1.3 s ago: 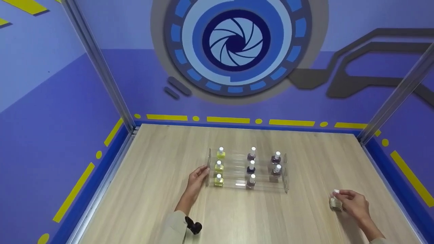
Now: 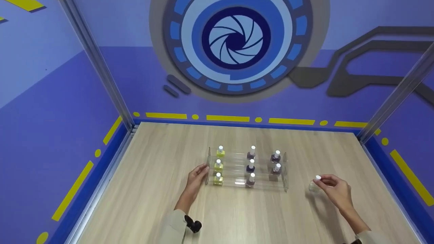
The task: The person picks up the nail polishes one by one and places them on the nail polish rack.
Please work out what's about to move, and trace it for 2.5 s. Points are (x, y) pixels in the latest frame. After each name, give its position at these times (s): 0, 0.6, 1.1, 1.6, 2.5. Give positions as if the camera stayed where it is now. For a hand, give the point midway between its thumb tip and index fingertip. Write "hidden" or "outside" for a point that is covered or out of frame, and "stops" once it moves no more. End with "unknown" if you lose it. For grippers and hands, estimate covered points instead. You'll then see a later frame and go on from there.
pale nail polish bottle with white cap: (315, 184) (302, 179) (297, 178) (289, 176) hidden
right hand: (317, 181) (306, 176) (302, 176) (294, 173) unknown

